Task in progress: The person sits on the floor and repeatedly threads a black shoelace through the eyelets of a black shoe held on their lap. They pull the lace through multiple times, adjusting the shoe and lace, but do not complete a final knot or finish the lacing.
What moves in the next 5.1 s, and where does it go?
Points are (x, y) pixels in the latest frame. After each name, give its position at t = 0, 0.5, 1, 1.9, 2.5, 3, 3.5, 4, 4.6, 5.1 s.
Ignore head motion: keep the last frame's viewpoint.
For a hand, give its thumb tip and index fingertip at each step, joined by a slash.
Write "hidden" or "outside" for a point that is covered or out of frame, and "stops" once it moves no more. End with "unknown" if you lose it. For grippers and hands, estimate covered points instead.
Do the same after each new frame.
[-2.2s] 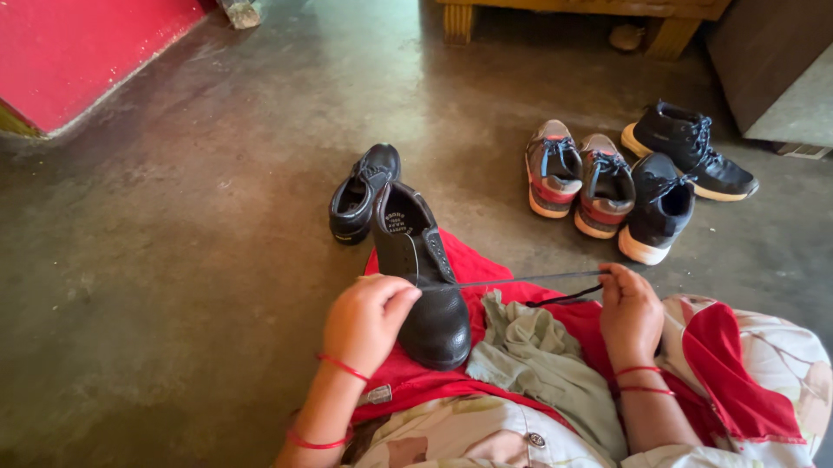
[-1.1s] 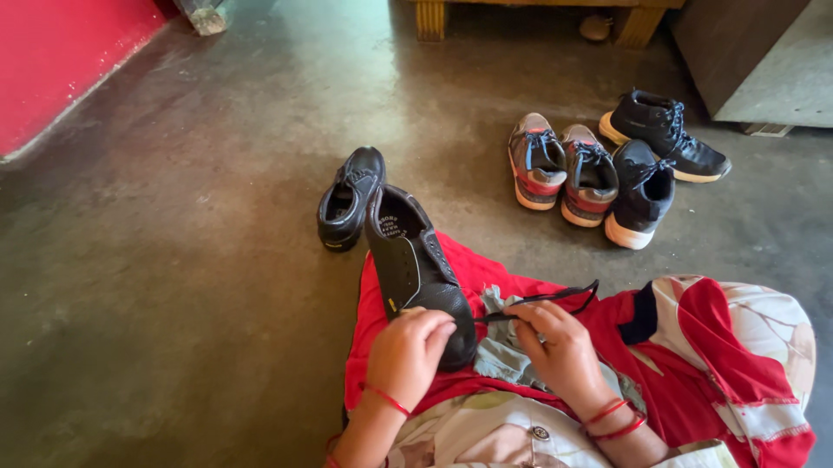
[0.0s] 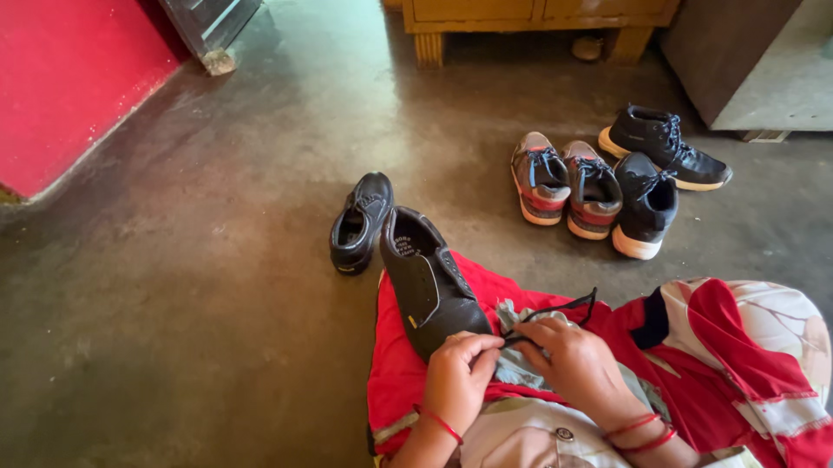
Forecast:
black leather shoe: (429, 289) (429, 289) (429, 289) (438, 280) (435, 276) (434, 276) (441, 275) (439, 277) (442, 273) (435, 295)
black shoelace: (539, 316) (534, 314) (549, 299) (494, 302) (557, 291) (555, 292) (523, 302) (523, 303) (523, 301) (510, 305)
left hand: (496, 349)/(499, 338) (485, 338)/(490, 332) (480, 311)/(481, 304) (456, 298)/(448, 281) (455, 298)/(451, 283) (457, 294)/(453, 284) (461, 291)/(453, 285) (463, 297)/(455, 293) (456, 296)/(448, 295) (430, 325)/(425, 324)
right hand: (520, 347)/(515, 322) (506, 347)/(502, 332) (531, 335)/(529, 325) (493, 278)/(488, 269) (480, 284)/(475, 277) (475, 287)/(468, 278) (470, 381)/(464, 330) (471, 384)/(468, 335) stops

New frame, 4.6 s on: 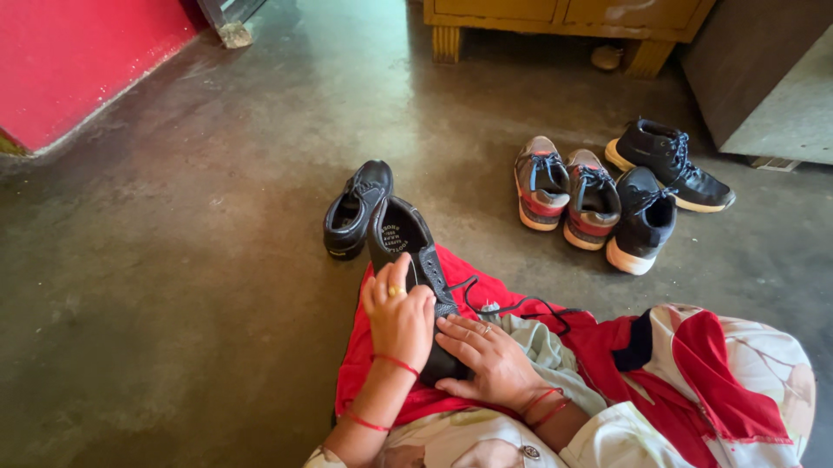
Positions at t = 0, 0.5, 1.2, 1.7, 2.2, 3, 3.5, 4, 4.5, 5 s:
black leather shoe: (422, 273) (413, 295) (413, 270) (416, 281) (415, 288) (415, 283) (416, 291) (422, 269) (419, 290) (417, 291)
black shoelace: (501, 309) (486, 312) (487, 311) (490, 311) (479, 303) (486, 306) (444, 294) (484, 287) (469, 295) (439, 296)
left hand: (434, 298)/(426, 296) (403, 325)/(399, 323) (444, 304)/(437, 302) (443, 312)/(429, 316) (400, 317)/(385, 322) (435, 319)/(424, 322) (360, 316)/(351, 320) (445, 305)/(437, 301) (413, 318)/(406, 320) (365, 309)/(360, 307)

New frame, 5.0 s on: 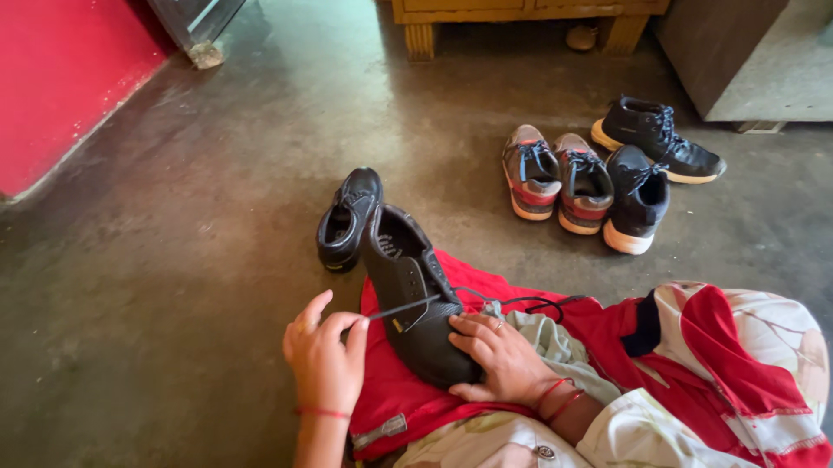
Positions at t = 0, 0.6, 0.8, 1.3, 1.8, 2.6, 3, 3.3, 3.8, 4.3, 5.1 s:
black leather shoe: (416, 294) (420, 272) (421, 277) (419, 290) (422, 288) (420, 284) (422, 292) (422, 293) (420, 296) (420, 287) (420, 295)
black shoelace: (440, 298) (479, 293) (485, 297) (470, 285) (488, 291) (482, 290) (463, 291) (459, 290) (451, 292) (464, 288) (456, 291)
left hand: (366, 319)/(360, 317) (441, 301)/(434, 300) (432, 300)/(427, 303) (425, 323)/(417, 322) (426, 322)/(419, 318) (436, 320)/(425, 318) (408, 317)/(406, 324) (380, 317)/(382, 324) (364, 318)/(370, 326) (434, 308)/(413, 312) (395, 310)/(393, 329)
right hand: (454, 389)/(456, 336) (454, 390)/(453, 333) (455, 392)/(453, 338) (494, 316)/(504, 283) (546, 282)/(558, 247) (459, 398)/(445, 337) stops

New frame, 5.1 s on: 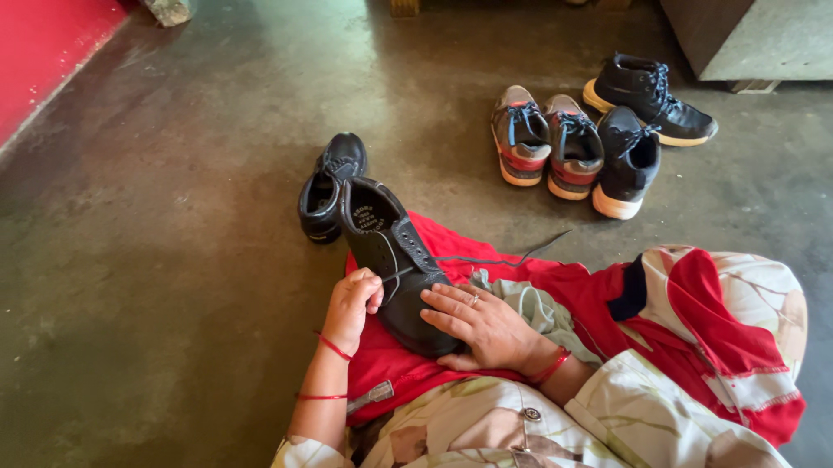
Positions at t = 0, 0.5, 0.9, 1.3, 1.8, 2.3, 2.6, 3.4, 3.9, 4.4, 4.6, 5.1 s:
black shoelace: (436, 260) (420, 266) (420, 262) (411, 259) (447, 279) (432, 309) (455, 276) (462, 280) (456, 298) (449, 277) (448, 274) (439, 246)
left hand: (374, 281)/(373, 300) (361, 280)/(359, 295) (373, 298)/(377, 318) (353, 306)/(353, 307) (418, 334)/(414, 333) (318, 307)/(320, 305) (449, 328)/(453, 320) (465, 318)/(461, 313) (421, 310)/(421, 305) (437, 321)/(437, 316) (438, 324)/(435, 315) (398, 284)/(370, 257)
right hand: (442, 362)/(424, 311) (443, 360)/(427, 311) (443, 360)/(430, 307) (441, 342)/(429, 303) (474, 325)/(458, 308) (473, 320)/(472, 306) (472, 341)/(453, 307) (481, 325)/(473, 301) (478, 314)/(484, 281) (454, 329)/(449, 307) (453, 328)/(449, 316) (443, 294)/(439, 280)

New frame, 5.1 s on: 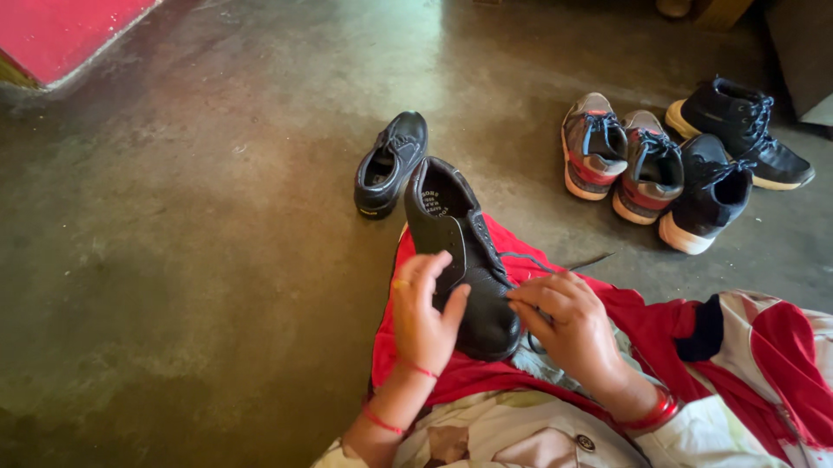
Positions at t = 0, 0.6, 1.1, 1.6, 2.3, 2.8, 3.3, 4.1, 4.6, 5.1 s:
black shoelace: (521, 257) (525, 259) (528, 255) (529, 257) (515, 286) (500, 259) (530, 269) (451, 273) (451, 278) (441, 276)
left hand: (468, 288)/(446, 254) (455, 279)/(445, 270) (449, 279)/(440, 269) (452, 279)/(444, 271) (433, 265)/(435, 266) (363, 271)/(365, 268) (463, 280)/(459, 265) (416, 275)/(410, 259) (432, 280)/(430, 274) (407, 281)/(403, 266)
right hand: (515, 308)/(515, 293) (473, 286)/(476, 277) (461, 277)/(462, 270) (464, 276)/(465, 269) (487, 372)/(472, 346) (488, 376)/(475, 349) stops

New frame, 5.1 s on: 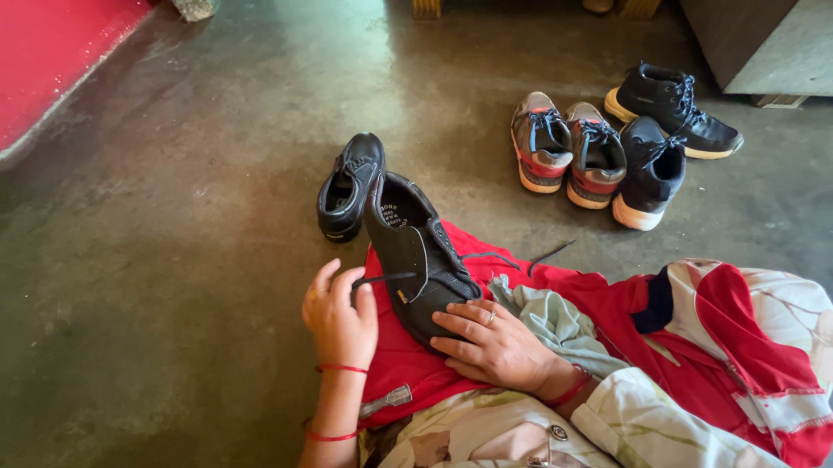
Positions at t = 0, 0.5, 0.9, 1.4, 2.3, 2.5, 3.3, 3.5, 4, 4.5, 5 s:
black shoelace: (398, 276) (472, 256) (396, 278) (465, 257) (396, 278) (408, 278) (467, 261) (476, 268) (468, 258) (469, 266) (476, 274)
left hand: (366, 284)/(361, 271) (404, 281)/(399, 275) (373, 281)/(369, 278) (413, 277)/(406, 274) (341, 286)/(335, 286) (383, 290)/(377, 280) (544, 293)/(543, 295) (594, 315)/(603, 313) (513, 301)/(524, 298) (545, 328)/(535, 309) (498, 296)/(499, 293)
right hand: (454, 363)/(436, 340) (454, 362)/(436, 339) (454, 362)/(436, 339) (454, 361)/(435, 338) (453, 360)/(436, 336) (451, 380)/(441, 348) outside outside (551, 301)/(522, 324) (556, 288)/(549, 296) (518, 324)/(520, 306)

